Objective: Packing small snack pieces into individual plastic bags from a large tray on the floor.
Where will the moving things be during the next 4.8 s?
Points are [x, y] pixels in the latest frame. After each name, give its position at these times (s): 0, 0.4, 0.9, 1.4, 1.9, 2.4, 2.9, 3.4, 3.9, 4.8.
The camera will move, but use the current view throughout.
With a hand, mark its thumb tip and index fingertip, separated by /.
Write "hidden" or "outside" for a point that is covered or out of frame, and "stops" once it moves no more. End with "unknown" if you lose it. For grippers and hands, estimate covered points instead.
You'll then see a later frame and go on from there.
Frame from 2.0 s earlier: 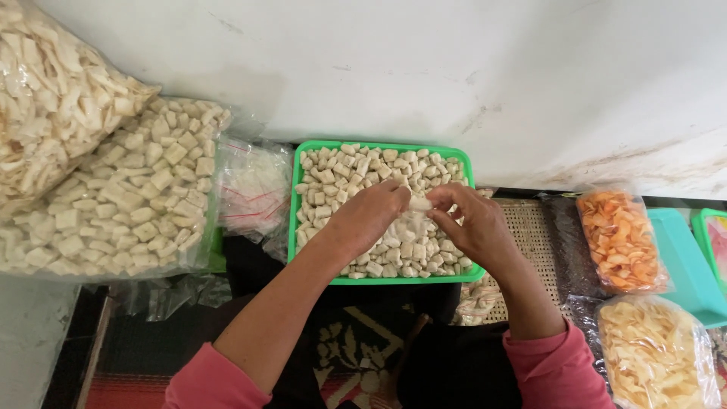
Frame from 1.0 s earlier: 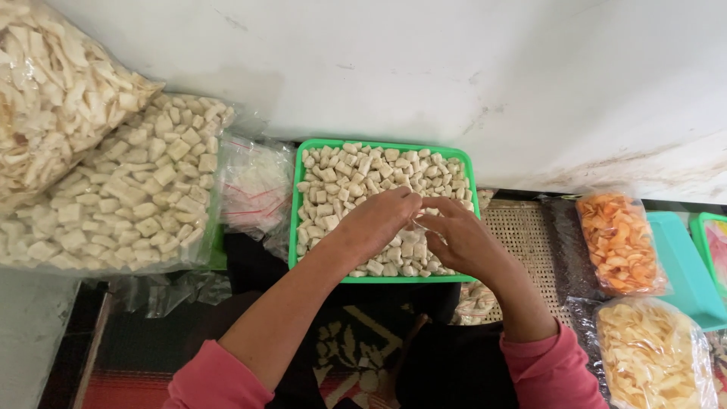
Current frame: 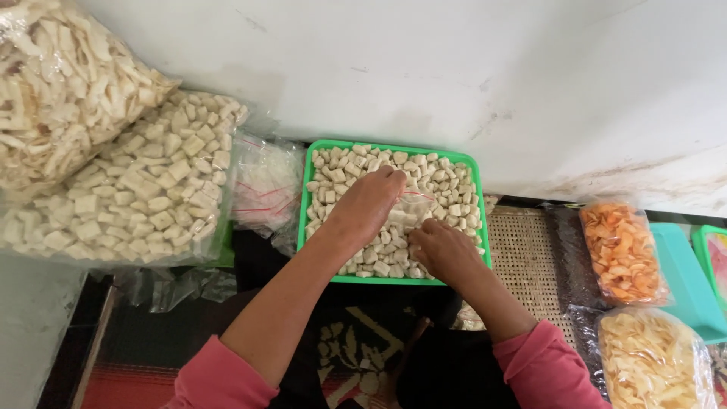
small clear zip bag with red seal: [410, 209] [410, 213] [417, 224] [415, 225] [411, 215] [409, 214] [413, 225] [411, 221] [411, 217] [411, 223]
left hand: [398, 195]/[394, 193] [396, 195]/[393, 197] [398, 206]/[409, 208] [395, 208]/[408, 209] [382, 199]/[398, 199] [382, 198]/[397, 197] [401, 209]/[406, 209] [399, 208]/[402, 207] [391, 200]/[401, 205] [399, 208]/[401, 213]
right hand: [418, 255]/[415, 239] [424, 242]/[420, 237] [430, 211]/[431, 203] [442, 218]/[425, 219] [436, 260]/[429, 247] [433, 234]/[430, 229] [425, 212]/[430, 202] [449, 210]/[430, 206] [442, 233]/[437, 220] [427, 216]/[427, 204]

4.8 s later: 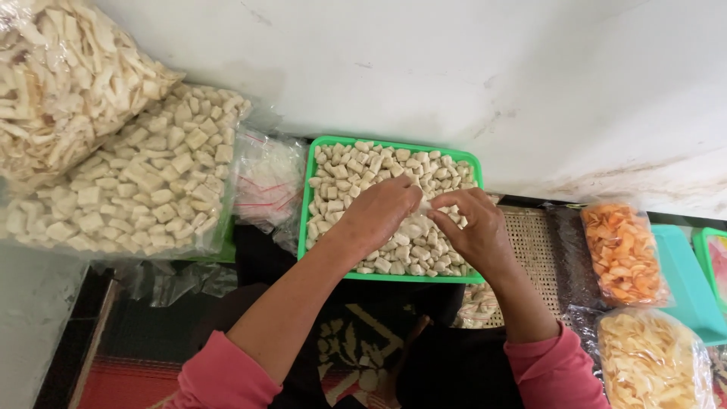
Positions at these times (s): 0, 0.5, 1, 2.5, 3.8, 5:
right hand: [431, 214]/[430, 203] [425, 216]/[422, 211] [452, 216]/[428, 208] [450, 227]/[443, 219] [426, 215]/[420, 209] [461, 222]/[456, 223]

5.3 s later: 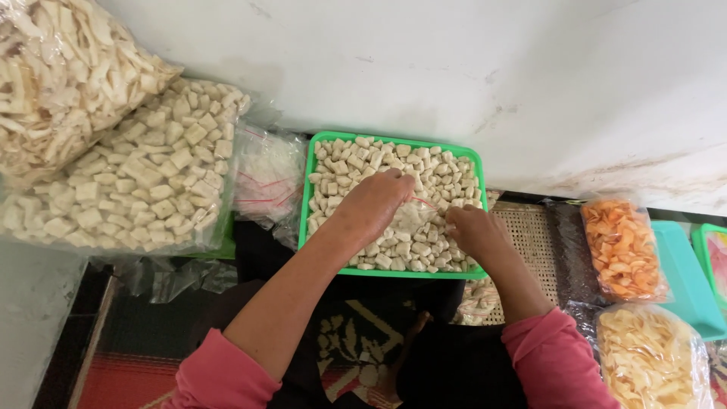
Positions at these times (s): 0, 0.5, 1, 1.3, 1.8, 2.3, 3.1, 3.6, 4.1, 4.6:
right hand: [453, 233]/[450, 225] [454, 199]/[450, 188] [429, 213]/[422, 207] [442, 212]/[429, 213] [458, 230]/[411, 212] [448, 221]/[419, 218] [454, 226]/[459, 214] [459, 222]/[461, 213] [432, 208]/[427, 196] [431, 213]/[425, 207]

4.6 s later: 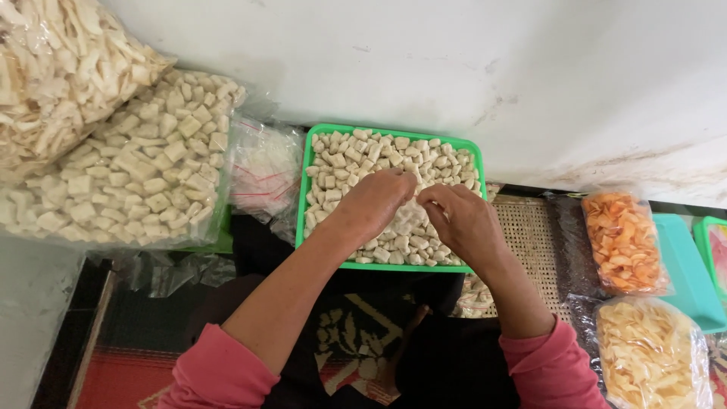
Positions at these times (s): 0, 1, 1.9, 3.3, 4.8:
small clear zip bag with red seal: [409, 216] [410, 202] [411, 213] [409, 212] [525, 200]
left hand: [401, 199]/[397, 205] [393, 187]/[393, 192] [398, 194]/[399, 200] [402, 201]/[400, 201] [429, 199]/[426, 195]
right hand: [430, 208]/[423, 202] [442, 208]/[440, 198] [424, 194]/[424, 186] [422, 217]/[423, 206] [551, 203]/[552, 200]

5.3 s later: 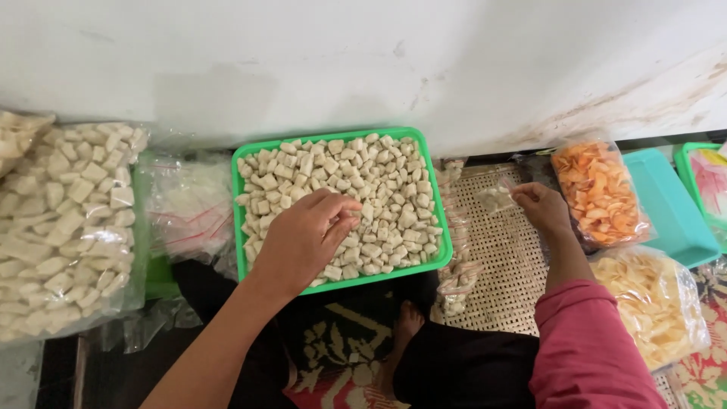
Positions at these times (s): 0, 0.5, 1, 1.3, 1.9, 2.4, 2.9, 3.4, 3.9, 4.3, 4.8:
small clear zip bag with red seal: [496, 198] [488, 201] [469, 197] [454, 194] [431, 185] [434, 180] [434, 180] hidden hidden hidden hidden
left hand: [357, 222]/[359, 210] [346, 221]/[350, 209] [324, 228]/[323, 217] [314, 228]/[315, 215] [293, 232]/[291, 218] [293, 258]/[294, 255] [279, 217]/[281, 223] [71, 194]/[47, 148] [63, 174]/[47, 132] [58, 182]/[55, 143] [193, 201]/[215, 161]
right hand: [513, 199]/[513, 194] [502, 197]/[501, 190] [486, 194]/[476, 192] [466, 193]/[461, 192] [442, 184]/[440, 181] [485, 131]/[480, 124] outside [226, 202]/[212, 191] [221, 220]/[223, 205] [213, 202]/[217, 195] [280, 189]/[277, 184]

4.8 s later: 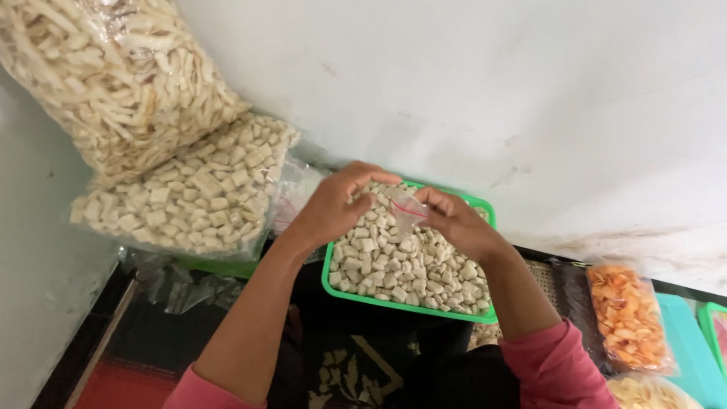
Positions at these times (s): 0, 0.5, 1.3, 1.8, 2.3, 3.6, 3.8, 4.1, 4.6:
small clear zip bag with red seal: [408, 211] [443, 245] [431, 215] [434, 223] [427, 232] [425, 235] [426, 235] [426, 237] [424, 251]
small beige snack piece: hidden hidden hidden hidden hidden [472, 275] [469, 276] [458, 249] [434, 239]
left hand: [369, 197]/[397, 177] [427, 237]/[431, 223] [411, 215]/[417, 209] [411, 228]/[416, 227] [406, 232]/[410, 234] [414, 229]/[411, 233] [412, 230]/[411, 233] [405, 230]/[410, 236] [412, 240]/[416, 245]
right hand: [413, 212]/[405, 209] [442, 245]/[428, 247] [459, 234]/[453, 218] [462, 225]/[454, 211] [466, 232]/[456, 223] [479, 276]/[480, 270] [469, 280]/[469, 270] [463, 251]/[461, 246] [442, 245]/[441, 236]

